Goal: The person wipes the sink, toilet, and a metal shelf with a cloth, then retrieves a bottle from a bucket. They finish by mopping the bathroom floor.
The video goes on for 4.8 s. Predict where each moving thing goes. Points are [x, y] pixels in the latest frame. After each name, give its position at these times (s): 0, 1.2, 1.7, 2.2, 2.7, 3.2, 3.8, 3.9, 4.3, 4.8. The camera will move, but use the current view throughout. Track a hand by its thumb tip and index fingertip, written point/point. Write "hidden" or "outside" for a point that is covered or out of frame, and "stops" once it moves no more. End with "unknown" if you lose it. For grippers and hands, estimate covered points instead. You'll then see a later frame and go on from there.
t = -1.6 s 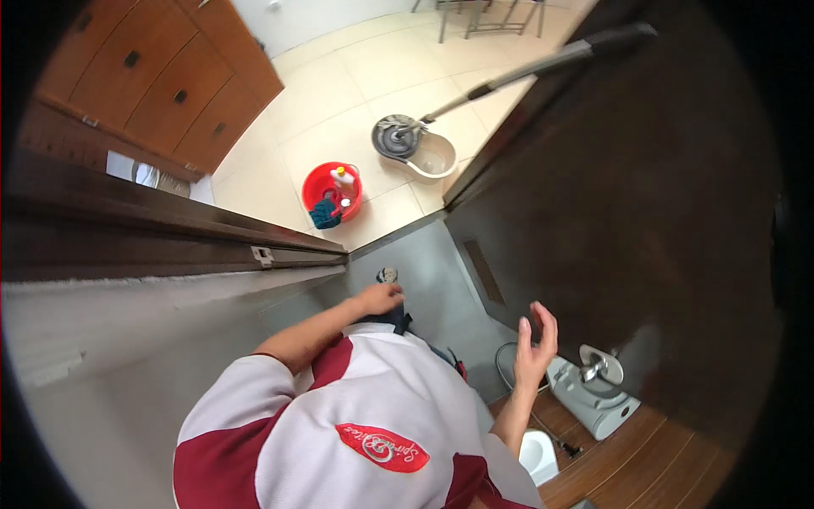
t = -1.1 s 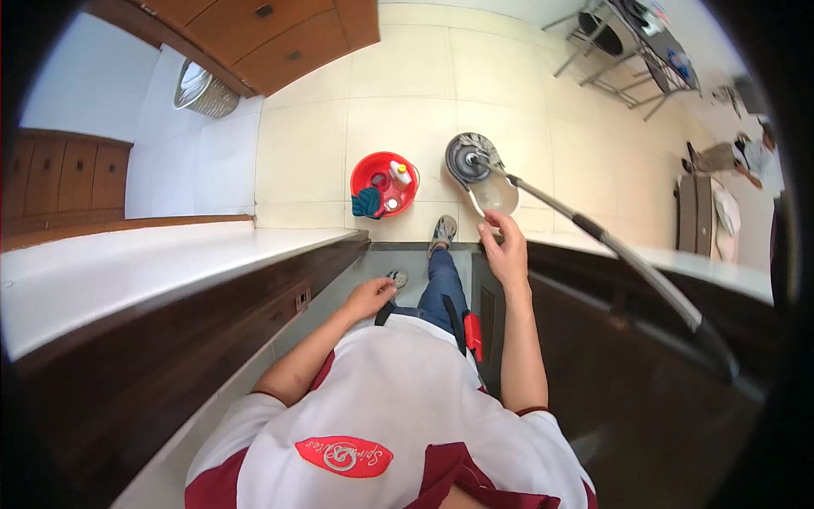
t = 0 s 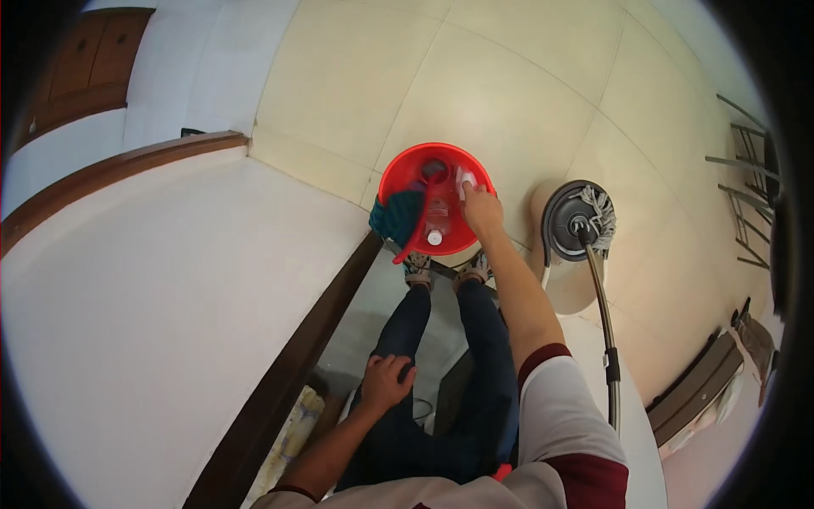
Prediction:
purple cleaner bottle with blue label: hidden [409, 199] [417, 200] [512, 365] outside outside [261, 431] [261, 424] [229, 407] [207, 390]
left hand: [414, 370]/[407, 362] [403, 227]/[390, 215] [413, 216]/[400, 202] [485, 391]/[488, 377] outside [376, 423]/[377, 392] [377, 444]/[386, 425] [359, 443]/[371, 427] [289, 429]/[300, 418] [297, 379]/[312, 359]
right hand: [466, 201]/[469, 189] [474, 249]/[487, 221] [506, 385]/[521, 370] [464, 439]/[500, 432] outside outside [258, 434]/[265, 430] [260, 428]/[264, 423] [231, 410]/[230, 406] [205, 392]/[201, 385]

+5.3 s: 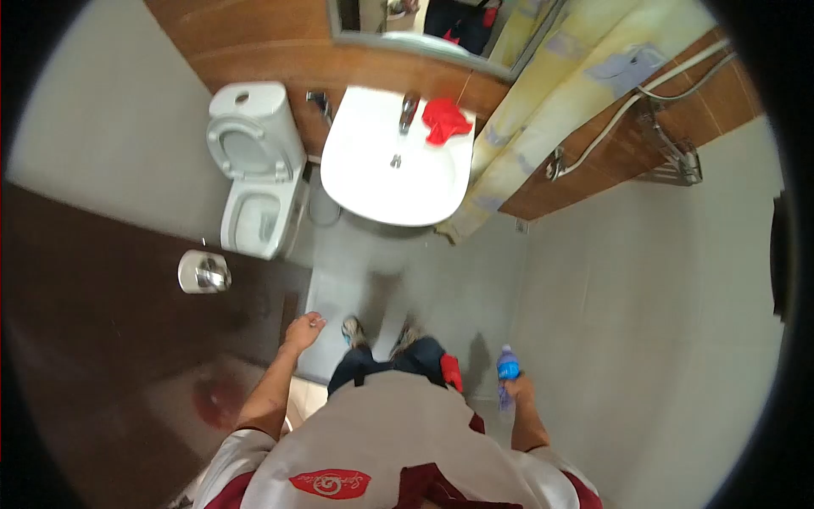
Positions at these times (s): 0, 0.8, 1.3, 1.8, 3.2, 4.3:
purple cleaner bottle with blue label: [507, 375] [462, 402] [428, 400] [399, 391] [388, 472] outside
red cloth: [445, 120] [451, 118] [428, 187] [274, 353] [288, 424] [357, 476]
left hand: [325, 323]/[320, 319] [461, 143]/[466, 122] [412, 200]/[412, 192] [270, 347]/[268, 340] [289, 411]/[289, 401] [352, 462]/[351, 450]
right hand: [504, 380]/[517, 375] [454, 403]/[474, 406] [421, 410]/[439, 406] [398, 407]/[407, 396] [371, 491]/[400, 487] outside

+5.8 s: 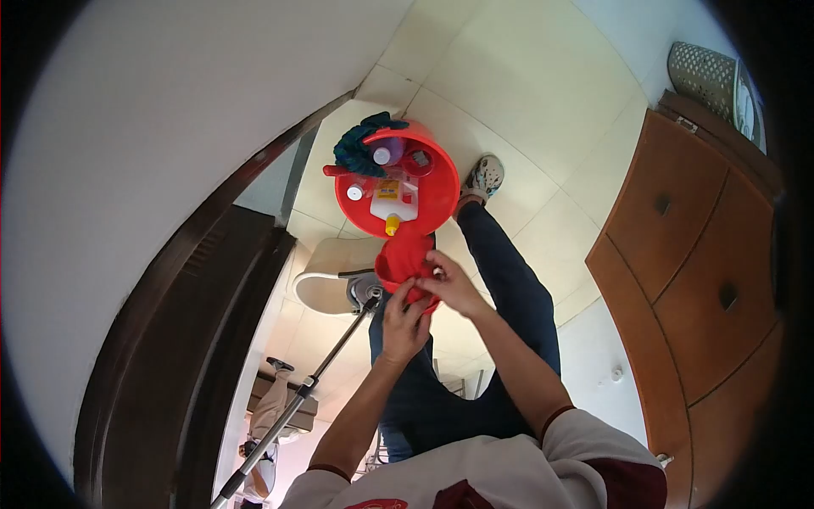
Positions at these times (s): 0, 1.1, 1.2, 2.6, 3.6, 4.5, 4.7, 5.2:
red plastic bucket: [397, 182] [438, 116] [444, 96] [472, 9] stops
red cloth: [406, 262] [494, 127] [494, 127] [494, 127] [494, 127] [592, 31] [638, 86] [597, 91]
left hand: [426, 312]/[426, 295] [420, 269]/[414, 254] [442, 227]/[434, 209] [360, 369]/[338, 350] [465, 325]/[446, 307] [613, 154]/[591, 118] [662, 240]/[647, 192] [637, 263]/[620, 231]
right hand: [419, 278]/[421, 253] [497, 120]/[495, 104] [505, 108]/[503, 93] [551, 319]/[564, 297] [646, 269]/[659, 244] [646, 179]/[645, 152] [639, 185]/[640, 157] [637, 189]/[636, 161]

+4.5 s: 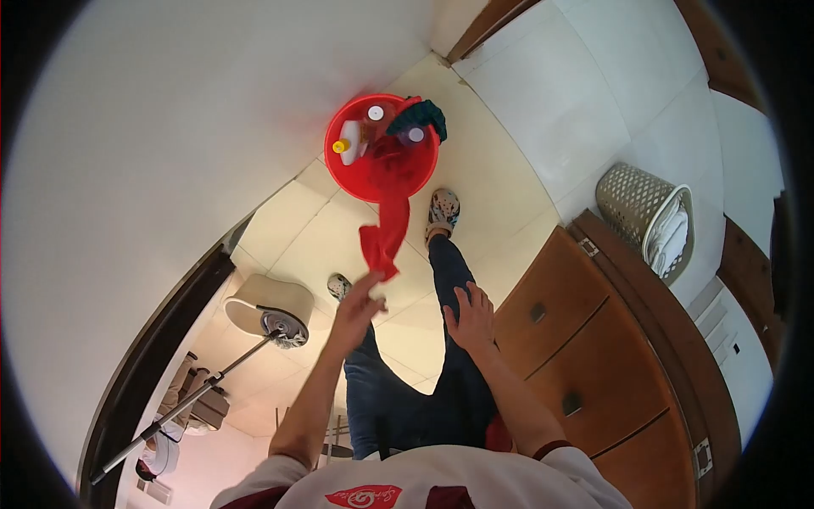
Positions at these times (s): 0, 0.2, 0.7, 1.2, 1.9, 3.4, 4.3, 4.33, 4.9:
red cloth: [388, 223] [380, 273] [384, 260] [392, 188] [368, 245] hidden hidden hidden hidden
spin mop with metal handle: [210, 383] [210, 383] [210, 383] [210, 383] [210, 383] [195, 498] [163, 289] [161, 280] [185, 289]
left hand: [382, 299]/[381, 273] [391, 356]/[391, 327] [401, 362]/[398, 340] [401, 211]/[398, 189] [281, 404]/[283, 412] outside [147, 349]/[146, 342] [142, 334]/[141, 326] [153, 348]/[156, 340]
right hand: [450, 309]/[460, 289] [443, 311]/[453, 291] [442, 313]/[451, 293] [447, 308]/[456, 287] [420, 334]/[430, 319] unknown

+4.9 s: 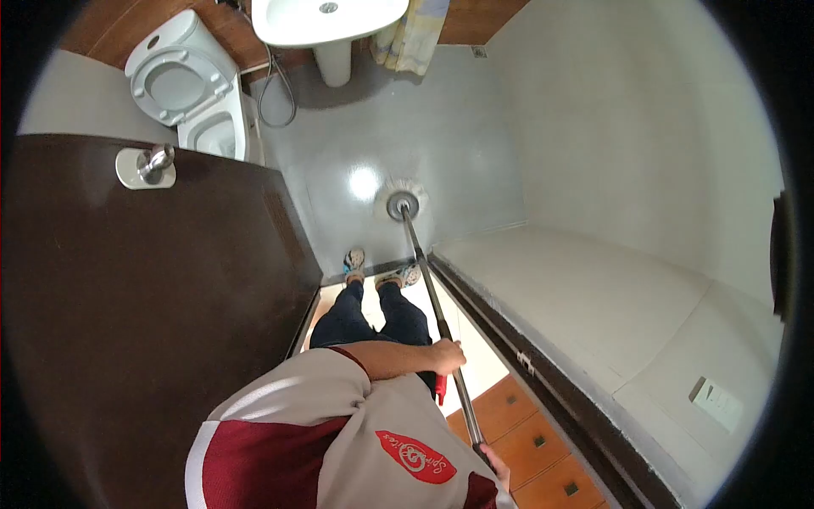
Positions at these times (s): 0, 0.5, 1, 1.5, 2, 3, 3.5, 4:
spin mop with metal handle: [443, 327] [402, 159] [423, 206] [423, 229] [414, 201] [480, 276] [474, 132] [498, 227]
left hand: [446, 363]/[452, 357] [419, 160]/[425, 152] [427, 217]/[432, 215] [425, 237]/[428, 236] [421, 210]/[424, 210] [501, 275]/[503, 278] [515, 118]/[514, 115] [534, 199]/[535, 201]
right hand: [478, 455]/[479, 440] [442, 243]/[445, 224] [465, 297]/[481, 277] [461, 324]/[486, 299] [454, 279]/[477, 257] [573, 337]/[575, 328] [576, 135]/[577, 134] [628, 217]/[626, 218]

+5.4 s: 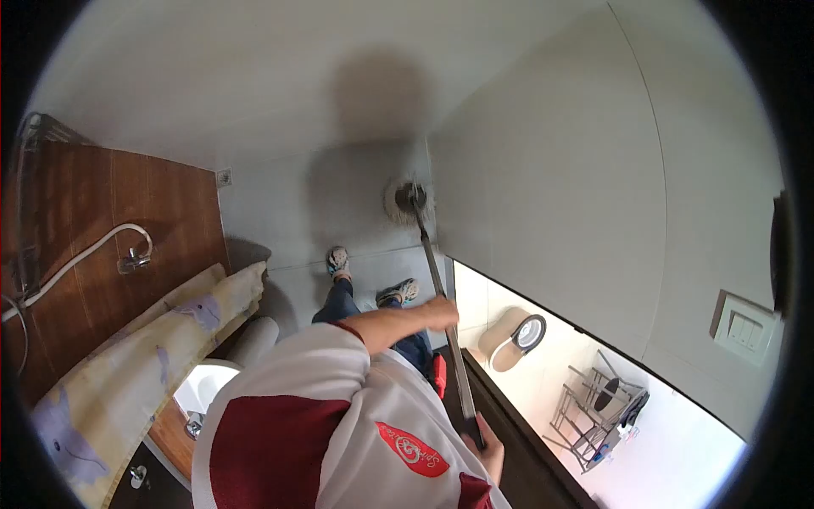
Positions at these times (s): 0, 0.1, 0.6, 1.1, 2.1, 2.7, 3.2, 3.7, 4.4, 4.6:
spin mop with metal handle: [441, 299] [439, 277] [468, 342] [334, 267] [293, 213] [358, 274] [309, 321] [477, 341] [422, 361] [458, 372]
left hand: [442, 323]/[444, 322] [438, 296]/[439, 295] [468, 369]/[469, 364] [323, 265]/[324, 257] [334, 219]/[326, 213] [398, 280]/[397, 273] [330, 309]/[325, 302] [498, 331]/[495, 328] [449, 351]/[447, 345] [492, 361]/[489, 354]
right hand: [464, 436]/[479, 416] [453, 408]/[467, 390] [516, 463]/[526, 441] [402, 339]/[395, 315] [389, 285]/[366, 244] [483, 367]/[468, 329] [401, 347]/[381, 328] [587, 398]/[582, 381] [534, 409]/[524, 393] [571, 428]/[566, 413]

